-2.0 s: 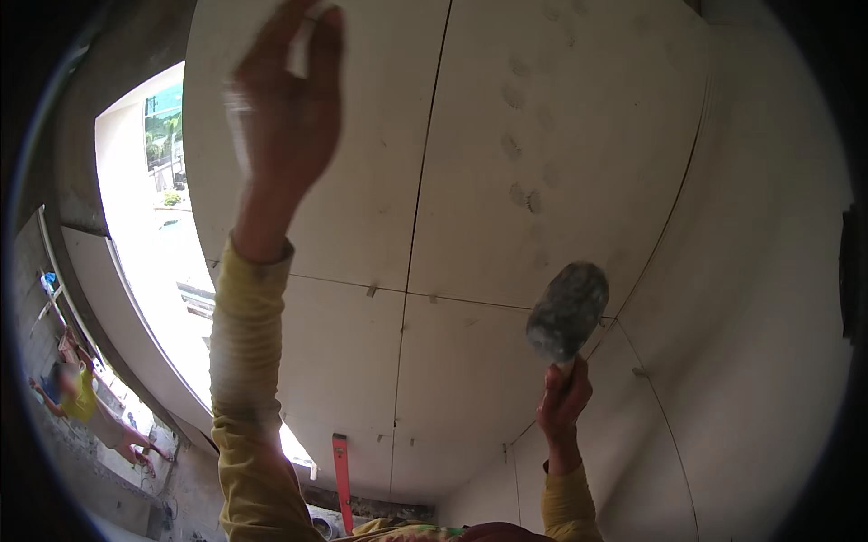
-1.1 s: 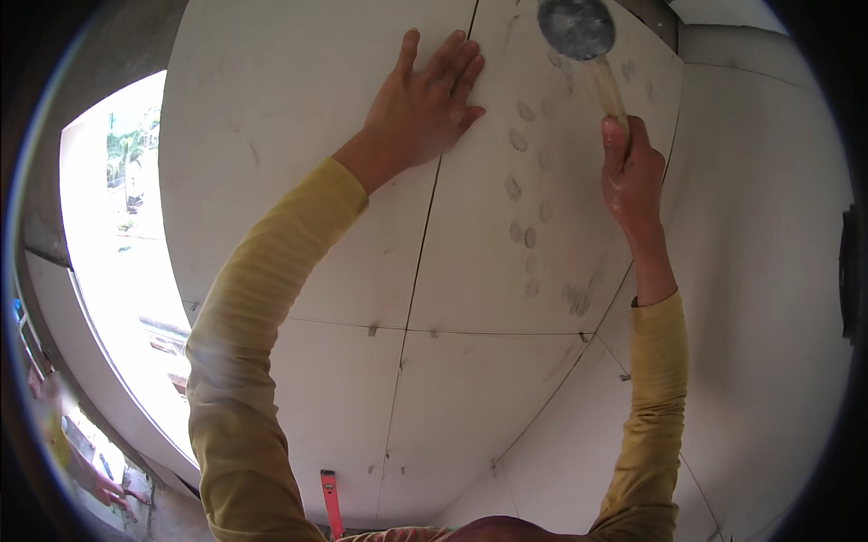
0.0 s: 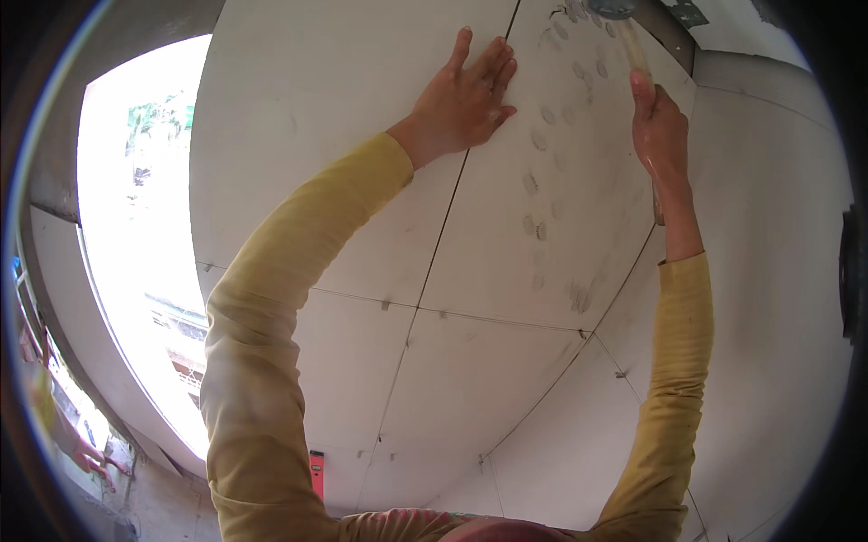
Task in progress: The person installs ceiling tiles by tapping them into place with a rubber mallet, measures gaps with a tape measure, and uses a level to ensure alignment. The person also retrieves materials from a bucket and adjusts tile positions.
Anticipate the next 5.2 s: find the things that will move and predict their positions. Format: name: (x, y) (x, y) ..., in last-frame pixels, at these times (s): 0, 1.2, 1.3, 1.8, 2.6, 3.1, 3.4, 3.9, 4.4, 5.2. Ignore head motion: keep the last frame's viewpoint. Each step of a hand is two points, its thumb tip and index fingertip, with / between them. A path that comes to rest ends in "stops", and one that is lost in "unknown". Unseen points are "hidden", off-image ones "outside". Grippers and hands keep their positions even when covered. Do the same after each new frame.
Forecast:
rubber mallet with wooden handle: (628, 37) (617, 23) (637, 18) (632, 6) (621, 13) (606, 45) (595, 131) (586, 143) (563, 128) (655, 56)
left hand: (511, 106)/(509, 62) (536, 69)/(526, 23) (525, 70)/(518, 25) (540, 72)/(532, 25) (532, 70)/(525, 24) (522, 68)/(517, 22) (502, 174)/(499, 123) (495, 163)/(493, 108) (493, 171)/(490, 111) (532, 176)/(534, 88)
right hand: (632, 76)/(641, 107) (624, 48)/(636, 80) (633, 31)/(638, 64) (620, 25)/(630, 58) (619, 29)/(628, 60) (608, 78)/(610, 116) (602, 175)/(607, 203) (596, 188)/(605, 210) (582, 181)/(603, 203) (650, 93)/(648, 114)

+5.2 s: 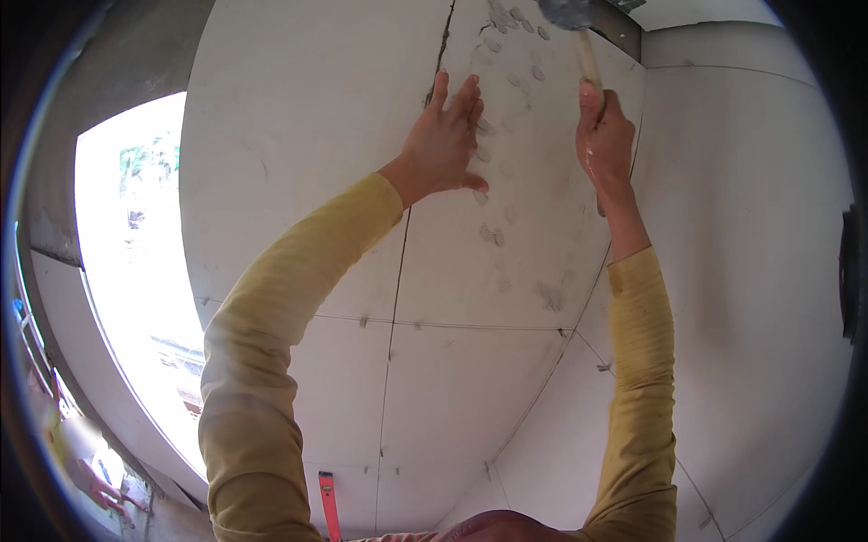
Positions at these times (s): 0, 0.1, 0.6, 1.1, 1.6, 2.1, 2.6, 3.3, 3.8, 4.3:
rubber mallet with wooden handle: (585, 49) (630, 39) (558, 43) (621, 317) (516, 489) (494, 482) (478, 478) (463, 478) (458, 470) (457, 468)
left hand: (484, 187)/(474, 104) (486, 185)/(478, 102) (494, 182)/(485, 100) (470, 210)/(481, 159) (505, 353)/(523, 337) (495, 364)/(520, 339) (441, 379)/(441, 339) (435, 114)/(442, 71) (442, 7)/outside (440, 28)/(448, 4)
right hand: (582, 86)/(589, 107) (608, 67)/(610, 78) (565, 79)/(586, 99) (587, 358)/(573, 366) (504, 505)/(501, 513) (493, 498)/(493, 506) (477, 499)/(477, 504) (466, 503)/(466, 509) (459, 499)/(461, 506) (457, 496)/(461, 503)

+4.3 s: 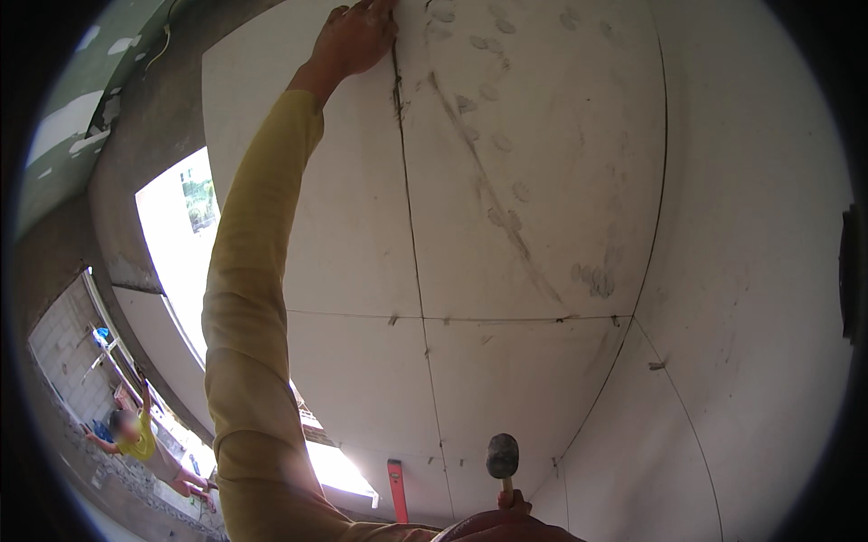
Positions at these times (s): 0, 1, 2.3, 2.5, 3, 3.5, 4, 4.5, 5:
rubber mallet with wooden handle: (505, 463) (560, 107) outside outside outside outside outside outside outside
left hand: (386, 22)/outside (418, 56)/(391, 9) (446, 66)/(399, 6) (432, 71)/(388, 13) (443, 64)/(399, 7) (437, 68)/(391, 10) (447, 65)/(398, 4) (439, 67)/(391, 11) (436, 106)/(399, 48)
right hand: (499, 493)/(504, 500) (556, 189)/(567, 196) (525, 11)/(568, 29) outside (568, 18)/(607, 43) (544, 10)/(585, 44) outside/(531, 18) outside/(535, 11) (497, 13)/(549, 53)

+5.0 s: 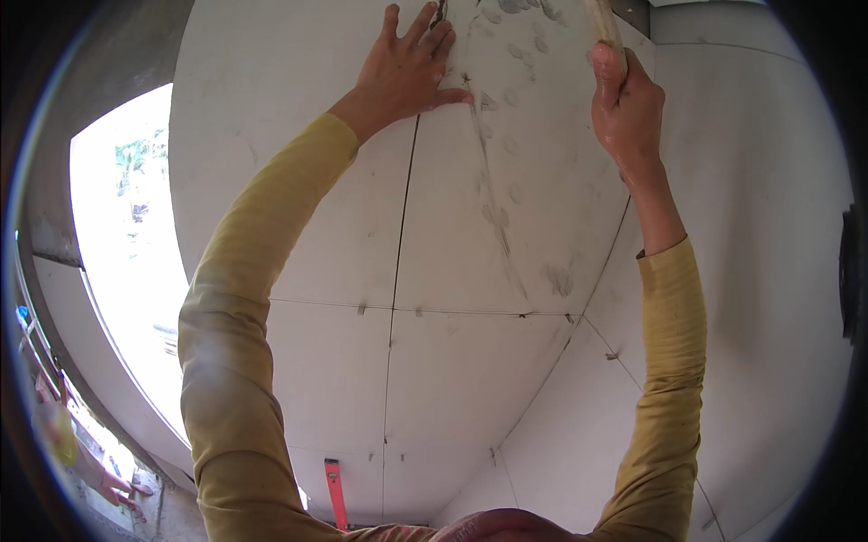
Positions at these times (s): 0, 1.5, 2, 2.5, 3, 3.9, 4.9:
rubber mallet with wooden handle: (604, 24) (579, 232) (564, 304) (521, 395) (515, 418) (505, 490) (461, 517)
left hand: (467, 97)/(447, 30) outside (432, 124)/(440, 96) (372, 275)/(363, 274) (446, 314)/(435, 317) (427, 481)/(425, 480) (354, 528)/(349, 528)
right hand: (587, 45)/(592, 85) (575, 281)/(559, 301) (562, 341)/(539, 360) (519, 421)/(501, 442) (504, 443)/(495, 457) (498, 521)/(506, 527) (479, 538)/(485, 538)

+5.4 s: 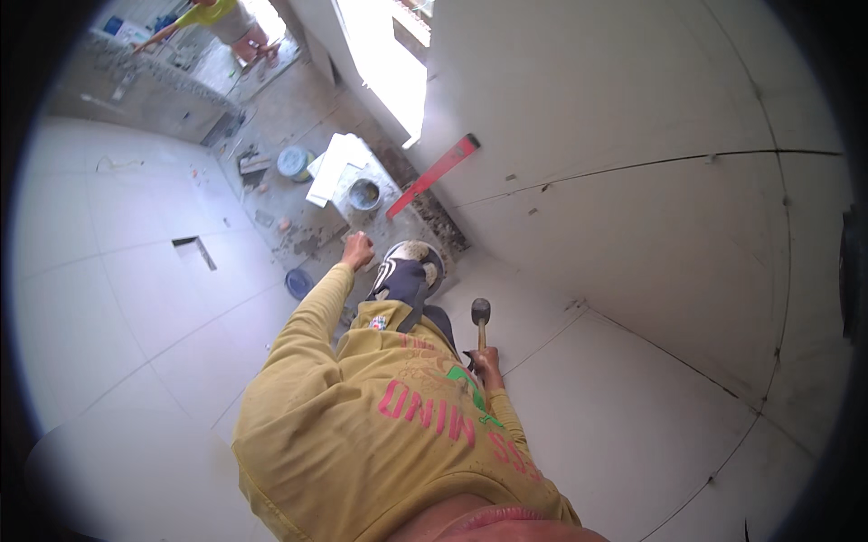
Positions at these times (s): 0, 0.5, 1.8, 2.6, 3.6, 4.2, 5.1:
rubber mallet with wooden handle: (481, 325) (465, 294) (399, 241) (396, 238) (406, 245) (385, 243) (385, 243)
left hand: (368, 248)/(369, 245) (343, 263)/(343, 260) (245, 158)/(234, 161) (368, 209)/(364, 209) (370, 201)/(370, 205) (385, 193)/(384, 195) (360, 205)/(368, 207)
right hand: (469, 352)/(474, 358) (462, 318)/(467, 321) (401, 253)/(409, 253) (396, 250)/(403, 244) (393, 250)/(397, 254) (389, 199)/(392, 198) (362, 202)/(365, 206)

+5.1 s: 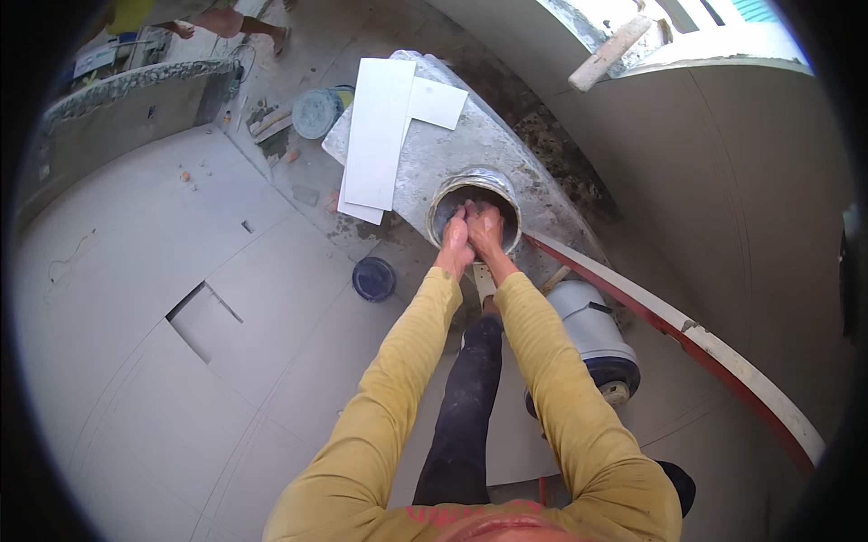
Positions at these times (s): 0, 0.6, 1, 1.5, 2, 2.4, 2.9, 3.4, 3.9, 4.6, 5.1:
green tape measure: hidden hidden (253, 42) (318, 102) (353, 182) (693, 475) hidden hidden hidden hidden hidden
left hand: (460, 208)/(477, 207) (471, 235)/(454, 220) (449, 206)/(437, 196) (272, 103)/(315, 107) (389, 197)/(397, 226) (693, 530)/(679, 504) unknown
right hand: (465, 205)/(471, 207) (481, 229)/(488, 215) (505, 248)/(508, 241) (583, 380)/(590, 363) (648, 524)/(673, 508) outside unknown

